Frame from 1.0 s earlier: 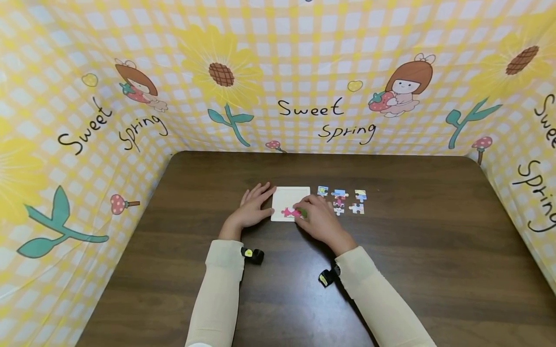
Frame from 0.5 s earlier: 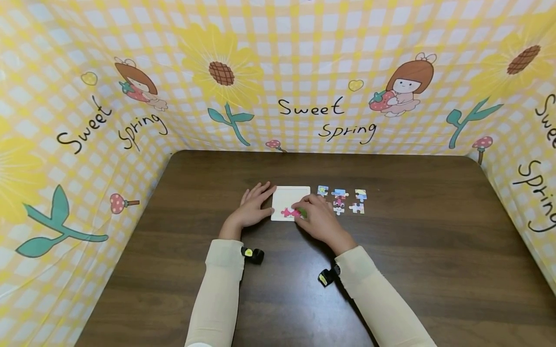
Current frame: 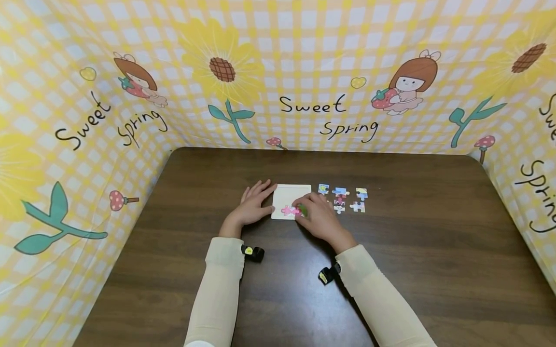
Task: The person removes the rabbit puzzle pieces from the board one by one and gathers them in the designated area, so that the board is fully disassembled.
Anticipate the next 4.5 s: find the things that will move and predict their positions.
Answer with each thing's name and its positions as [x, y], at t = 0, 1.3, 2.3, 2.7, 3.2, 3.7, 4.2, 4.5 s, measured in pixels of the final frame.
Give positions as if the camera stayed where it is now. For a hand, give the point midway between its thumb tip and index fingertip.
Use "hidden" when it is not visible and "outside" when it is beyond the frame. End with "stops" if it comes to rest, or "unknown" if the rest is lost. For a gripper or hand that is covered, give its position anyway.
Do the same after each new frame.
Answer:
pink puzzle piece: [290, 210] [290, 210] [291, 210] [299, 211] [331, 220] [338, 219] stops
right hand: [285, 210] [285, 209] [286, 207] [295, 209] [326, 219] [332, 217] stops

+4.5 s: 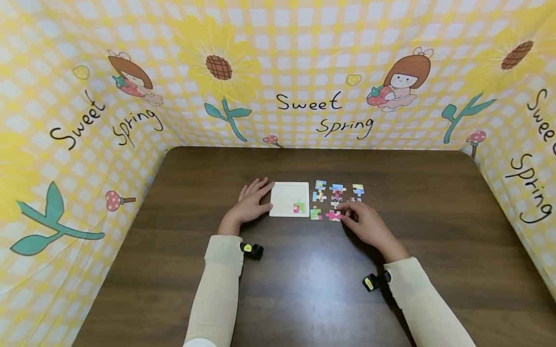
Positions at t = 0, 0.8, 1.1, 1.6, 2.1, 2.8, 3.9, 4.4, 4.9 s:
green and pink corner puzzle piece: [299, 207] [299, 207] [299, 207] [300, 207] [299, 207] [299, 208] [301, 208] [339, 215] hidden
right hand: [328, 213] [299, 203] [291, 202] [290, 204] [289, 205] [290, 207] [293, 206] [329, 212] unknown

